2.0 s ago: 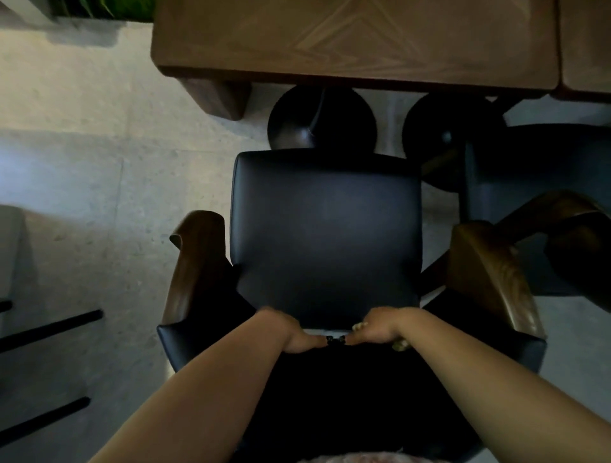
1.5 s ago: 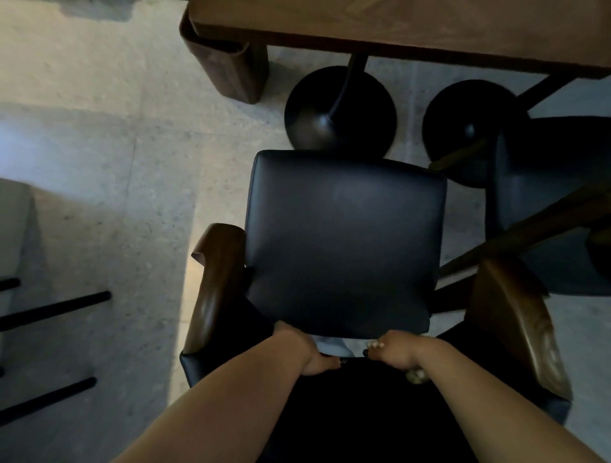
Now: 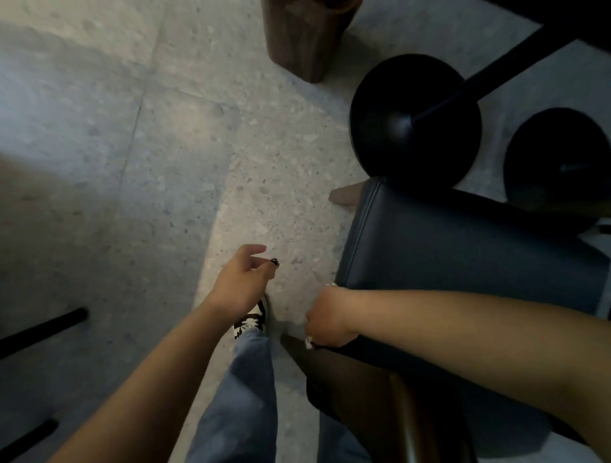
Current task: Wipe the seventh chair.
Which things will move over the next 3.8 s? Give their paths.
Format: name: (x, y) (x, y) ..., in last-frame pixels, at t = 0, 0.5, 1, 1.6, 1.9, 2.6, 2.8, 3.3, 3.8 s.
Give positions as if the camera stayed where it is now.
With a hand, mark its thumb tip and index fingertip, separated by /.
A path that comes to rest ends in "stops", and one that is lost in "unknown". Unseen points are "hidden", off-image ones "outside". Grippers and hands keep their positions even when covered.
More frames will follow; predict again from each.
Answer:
beige checkered rag: (311, 340) (347, 199) (429, 176) (542, 209) (593, 234) (592, 297) outside (491, 219) (387, 186)
left hand: (273, 263)/(267, 248) (344, 241)/(325, 219) (424, 273)/(433, 192) (440, 293)/(485, 211) (439, 292)/(488, 210) (446, 293)/(498, 208) (451, 288)/(484, 213) (372, 225)/(348, 187) (348, 215)/(323, 192)
right hand: (318, 338)/(319, 327) (354, 199)/(352, 198) (440, 175)/(433, 178) (552, 213)/(545, 218) (604, 245)/(599, 245) (599, 297)/(588, 302) outside/(610, 252) (464, 218)/(468, 207) (382, 206)/(377, 176)

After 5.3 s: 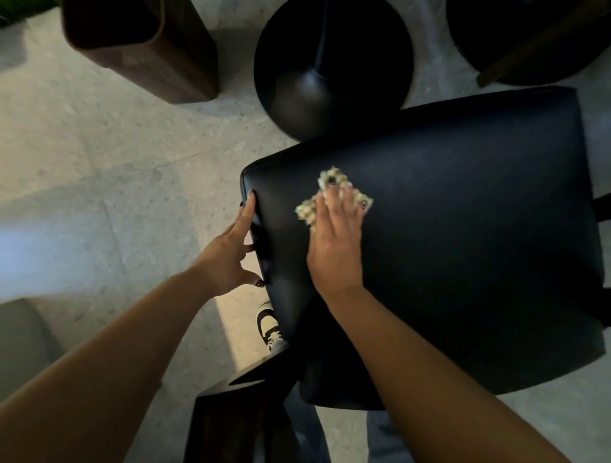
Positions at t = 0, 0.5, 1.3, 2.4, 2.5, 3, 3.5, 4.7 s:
beige checkered rag: (332, 199) (286, 249) (577, 205) (322, 302) (377, 280) (525, 215) (473, 236) (508, 260)
left hand: (262, 282)/(254, 192) (256, 251)/(268, 173) (275, 252)/(345, 201) (290, 270)/(340, 225) (307, 276)/(366, 219) (317, 281)/(390, 209) (320, 276)/(393, 212) (366, 229)/(424, 169)
right hand: (320, 227)/(321, 196) (302, 268)/(283, 245) (560, 221)/(599, 203) (346, 323)/(322, 302) (399, 301)/(373, 276) (506, 242)/(536, 208) (443, 248)/(486, 225) (475, 254)/(528, 265)

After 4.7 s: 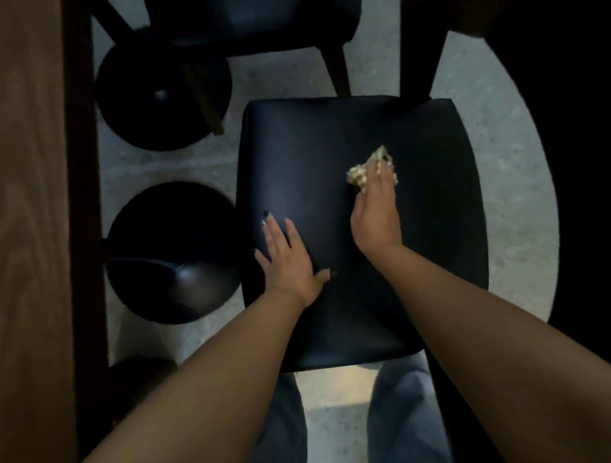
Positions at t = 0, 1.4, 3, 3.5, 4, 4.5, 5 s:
beige checkered rag: (370, 171) (455, 119) (463, 179) (467, 235) (470, 293) (394, 227) (414, 293)
left hand: (329, 268)/(288, 217) (318, 214)/(308, 176) (318, 242)/(334, 163) (323, 242)/(335, 163) (326, 244)/(336, 165) stops
right hand: (363, 193)/(376, 158) (452, 131)/(468, 117) (452, 188)/(478, 169) unknown

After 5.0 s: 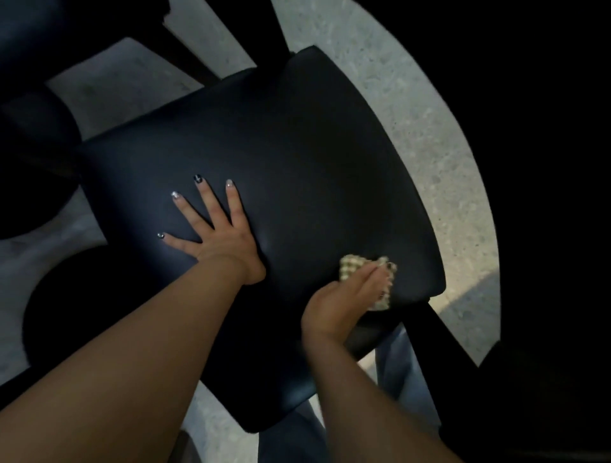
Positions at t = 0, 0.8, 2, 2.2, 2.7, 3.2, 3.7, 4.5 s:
beige checkered rag: (367, 278) (273, 241) (265, 280) (270, 298) outside hidden outside (449, 85)
black leather chair with wooden armrests: (286, 224) (286, 224) (286, 224) (286, 224) (286, 224) (286, 224) (286, 224) (360, 201)
left hand: (257, 273)/(216, 182) (245, 270)/(171, 210) (227, 382)/(186, 376) (252, 413)/(211, 400) outside outside outside/(495, 258) (462, 210)/(447, 241)
right hand: (343, 290)/(378, 270) (278, 265)/(263, 236) (279, 301)/(238, 282) (288, 322)/(243, 301) outside unknown

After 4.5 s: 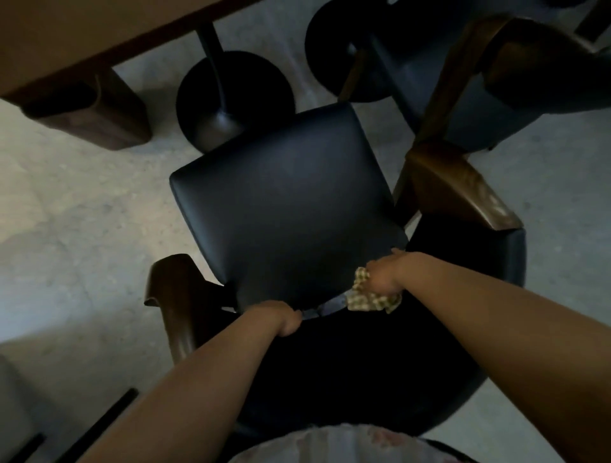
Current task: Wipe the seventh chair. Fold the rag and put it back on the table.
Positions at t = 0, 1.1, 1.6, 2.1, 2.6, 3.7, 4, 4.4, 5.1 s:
beige checkered rag: (369, 294) (350, 213) (342, 198) (305, 44) hidden hidden hidden hidden hidden
black leather chair with wooden armrests: (310, 253) (297, 194) (299, 187) (369, 196) stops
left hand: (299, 306)/(280, 308) (274, 234)/(267, 238) (267, 231)/(259, 240) (259, 84)/(240, 21) unknown
right hand: (358, 279)/(369, 272) (337, 198)/(341, 195) (331, 181)/(341, 184) (347, 15)/outside unknown

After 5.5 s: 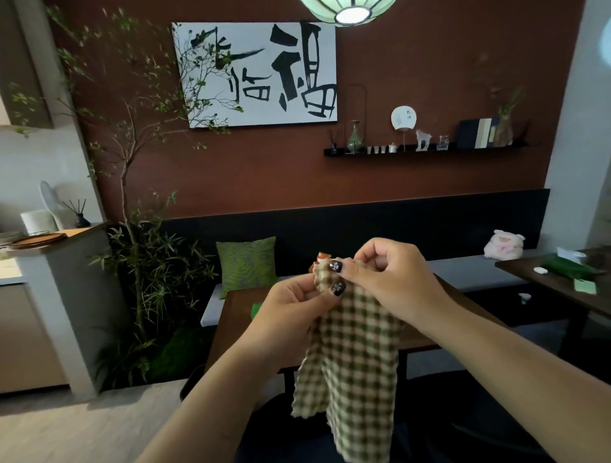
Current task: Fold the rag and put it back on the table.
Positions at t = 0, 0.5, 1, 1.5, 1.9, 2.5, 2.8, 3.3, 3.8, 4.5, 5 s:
beige checkered rag: (351, 358) (326, 319) (351, 318) (348, 299) (326, 302) (320, 319) (331, 336) (366, 331) (395, 375) (327, 340) (323, 342)
left hand: (339, 291)/(353, 286) (301, 261)/(317, 258) (336, 262)/(339, 248) (320, 249)/(322, 249) (273, 238)/(285, 249) (265, 287)/(280, 293) (314, 283)/(334, 291) (358, 313)/(367, 293) (370, 374)/(376, 361) (309, 339)/(311, 334) (315, 350)/(312, 335)
right hand: (336, 260)/(350, 272) (351, 249)/(357, 247) (332, 248)/(343, 227) (357, 295)/(358, 287) (383, 313)/(376, 308) (373, 287)/(374, 284) (334, 297)/(320, 289) (352, 266)/(357, 264) (401, 345)/(398, 345) (338, 339)/(337, 332) (336, 350)/(332, 336)

